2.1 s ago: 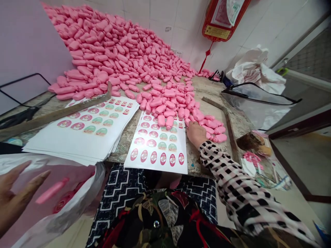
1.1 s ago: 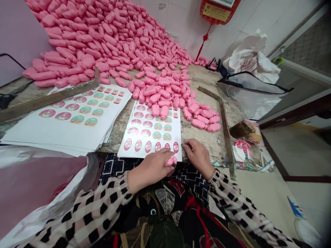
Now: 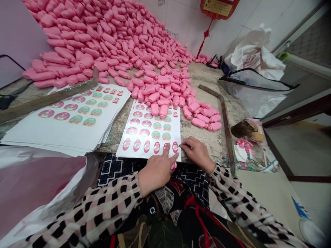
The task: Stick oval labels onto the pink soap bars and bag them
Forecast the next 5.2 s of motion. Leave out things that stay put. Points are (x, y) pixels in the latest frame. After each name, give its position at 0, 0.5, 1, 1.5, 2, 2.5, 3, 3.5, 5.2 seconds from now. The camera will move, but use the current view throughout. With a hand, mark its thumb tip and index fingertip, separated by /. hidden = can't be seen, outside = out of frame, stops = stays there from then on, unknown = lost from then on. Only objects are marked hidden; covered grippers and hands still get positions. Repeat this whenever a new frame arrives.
pink soap bar: (173, 166) (174, 166) (176, 166) (175, 167) (174, 166) (157, 154) (155, 155) (157, 154) hidden
pink oval label: (175, 147) (175, 147) (175, 147) (175, 147) (178, 143) (158, 150) (156, 154) (157, 154) hidden
left hand: (170, 168)/(178, 153) (171, 167)/(178, 154) (174, 168)/(180, 154) (174, 168)/(181, 151) (172, 171)/(181, 154) (154, 138)/(164, 144) (152, 138)/(164, 142) (157, 141)/(166, 145) unknown
right hand: (182, 147)/(182, 147) (183, 145)/(182, 147) (181, 147)/(181, 149) (179, 146)/(182, 149) (181, 140)/(186, 143) (163, 150)/(168, 152) (161, 154)/(164, 154) (162, 154)/(165, 155) (168, 116)/(171, 115)

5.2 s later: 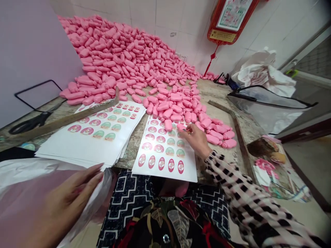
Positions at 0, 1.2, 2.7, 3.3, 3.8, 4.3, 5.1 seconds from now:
pink soap bar: (180, 128) (181, 189) hidden hidden (160, 173) (162, 176) (163, 177)
pink oval label: (180, 167) (180, 167) (182, 167) (183, 163) (179, 166) (164, 175) (164, 178)
right hand: (184, 133)/(186, 132) (190, 164)/(190, 166) (186, 165)/(189, 169) (188, 160)/(190, 163) (185, 166)/(188, 167) (170, 174)/(174, 176) (170, 175)/(172, 177)

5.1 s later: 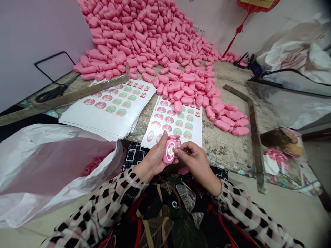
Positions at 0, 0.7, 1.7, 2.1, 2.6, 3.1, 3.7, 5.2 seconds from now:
pink soap bar: (178, 107) (178, 107) (179, 110) (179, 143) (173, 150) (169, 155) (174, 164) (175, 163)
pink oval label: (170, 151) (175, 156) hidden hidden hidden hidden hidden hidden
left hand: (168, 132)/(179, 137) (185, 166)/(184, 146) (110, 149)/(102, 133) (177, 141)/(180, 137) (171, 142)/(177, 140) (175, 157)/(177, 150) (172, 164)/(182, 151) (175, 163)/(184, 149)
right hand: (176, 150)/(178, 152) (176, 150)/(180, 144) (178, 107)/(183, 104) (178, 149)/(179, 138) (172, 155)/(171, 145) (189, 145)/(187, 144) (186, 142)/(186, 144) (182, 141)/(184, 144)

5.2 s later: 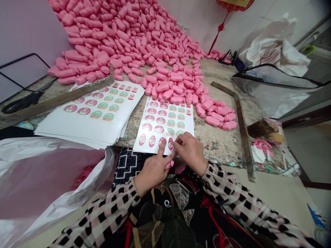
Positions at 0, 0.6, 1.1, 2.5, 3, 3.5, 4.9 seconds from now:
pink soap bar: (170, 164) (150, 157) (154, 156) (154, 167) hidden hidden hidden
pink soap bar: (176, 100) (176, 100) (176, 100) (176, 100) (176, 100) (171, 103) (160, 163)
pink oval label: (171, 144) (173, 137) (154, 154) (154, 168) hidden hidden hidden
left hand: (170, 164)/(178, 149) (149, 142)/(160, 145) (149, 137)/(164, 144) (166, 165)/(162, 158) unknown
right hand: (175, 141)/(178, 144) (177, 137)/(180, 140) (161, 153)/(164, 154) (156, 158)/(157, 158) (177, 118)/(176, 119) (177, 107)/(174, 103) (169, 140)/(171, 141)

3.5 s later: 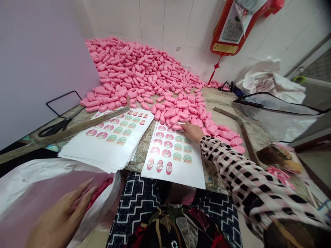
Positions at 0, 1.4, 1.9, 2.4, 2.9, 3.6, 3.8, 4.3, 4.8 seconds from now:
pink soap bar: (178, 127) (169, 191) (169, 190) (170, 190) (170, 191) (169, 190) (155, 183) (160, 180) (160, 180)
pink oval label: (169, 168) (169, 168) (169, 168) (169, 168) (170, 168) (173, 163) (178, 161) (161, 178) (161, 179)
left hand: (86, 195)/(92, 184) (165, 191)/(173, 176) (167, 190)/(175, 175) (167, 190)/(174, 175) (168, 190)/(176, 175) (166, 191)/(175, 177) (163, 183)/(165, 169) (157, 160)/(167, 168) (157, 159)/(166, 166)
right hand: (183, 131)/(181, 127) (178, 166)/(178, 166) (177, 167)/(177, 169) (178, 166)/(178, 168) (176, 168)/(177, 170) (177, 162)/(181, 165) (182, 161)/(185, 164) (166, 177)/(171, 178) (165, 178)/(170, 179)

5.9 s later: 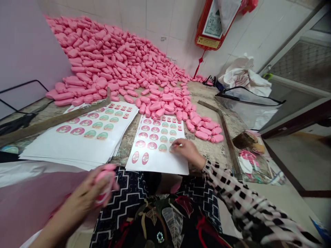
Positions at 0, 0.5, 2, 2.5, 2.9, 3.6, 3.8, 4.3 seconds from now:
pink soap bar: hidden hidden (144, 179) (145, 178) (146, 178) (146, 179) (139, 181) (138, 173)
pink oval label: (145, 158) (145, 158) (145, 158) (145, 158) (145, 158) (145, 151) (151, 151) (137, 170)
right hand: (172, 148)/(172, 147) (189, 130)/(191, 127) (153, 155)/(153, 156) (153, 155)/(154, 156) (152, 158)/(153, 159) (148, 150)/(153, 152) (154, 149)/(158, 151) (142, 168)/(148, 168)

